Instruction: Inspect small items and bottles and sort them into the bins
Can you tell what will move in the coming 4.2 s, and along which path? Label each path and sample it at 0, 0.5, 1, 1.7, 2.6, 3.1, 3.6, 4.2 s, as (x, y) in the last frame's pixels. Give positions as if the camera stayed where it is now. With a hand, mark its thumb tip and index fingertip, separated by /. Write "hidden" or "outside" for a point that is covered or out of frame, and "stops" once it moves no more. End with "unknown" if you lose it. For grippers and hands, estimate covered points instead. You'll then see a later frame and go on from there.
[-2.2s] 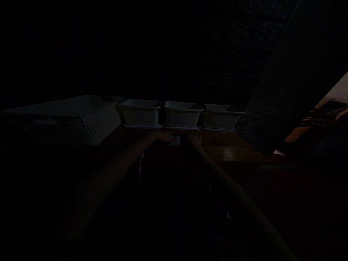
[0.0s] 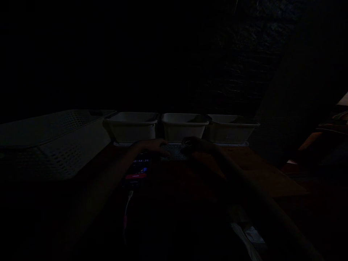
silver blister pack: (174, 151) (169, 151) (170, 153) (170, 149) (170, 143) (170, 142) (170, 144) (171, 148)
left hand: (169, 154)/(170, 148) (169, 147)/(169, 145) (170, 149)/(173, 145) (172, 145)/(175, 139) (168, 136)/(171, 136) (166, 136)/(169, 136) (168, 139)/(170, 139) (172, 140)/(174, 140)
right hand: (185, 150)/(183, 147) (181, 145)/(178, 145) (176, 146)/(179, 149) (180, 141)/(182, 142) (179, 145)/(178, 140) (180, 146)/(179, 135) (178, 153)/(178, 134) (178, 145)/(177, 147)

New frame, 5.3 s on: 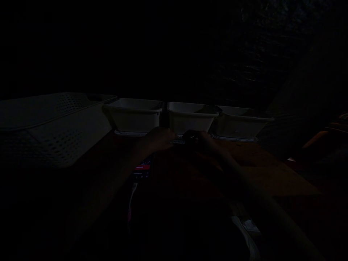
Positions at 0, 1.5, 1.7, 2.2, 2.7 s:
silver blister pack: (178, 141) hidden (177, 154) (174, 154) (173, 152)
left hand: (174, 145)/(176, 141) (176, 156)/(178, 155) (176, 157)/(178, 155) (179, 151)/(180, 148) (177, 154)/(175, 146)
right hand: (190, 144)/(185, 140) (185, 144)/(183, 140) (182, 144)/(179, 141) (181, 148)/(179, 144) (179, 147)/(179, 145)

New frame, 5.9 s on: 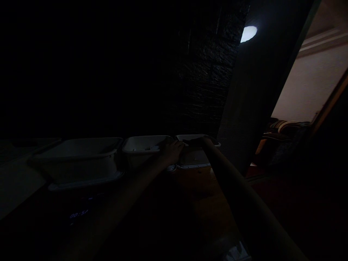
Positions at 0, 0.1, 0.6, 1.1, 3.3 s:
left hand: (179, 154)/(185, 145) (179, 154)/(185, 145) (177, 153)/(181, 145) (104, 191)/(114, 180) unknown

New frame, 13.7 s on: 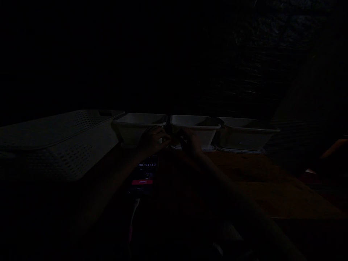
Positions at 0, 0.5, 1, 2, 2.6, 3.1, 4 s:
small yellow bottle: (173, 138) (172, 138) (171, 138) (170, 136) (171, 139) (170, 141) (170, 146)
left hand: (170, 141)/(169, 139) (169, 139)/(169, 136) (170, 140)/(170, 137) (168, 139)/(167, 130) (167, 138)/(168, 136) (166, 138)/(169, 137) (172, 142)/(170, 142)
right hand: (179, 138)/(176, 136) (177, 139)/(175, 135) (175, 144)/(173, 135) (176, 138)/(176, 135) (169, 144)/(172, 134) (169, 145)/(171, 135) (179, 132)/(176, 139)

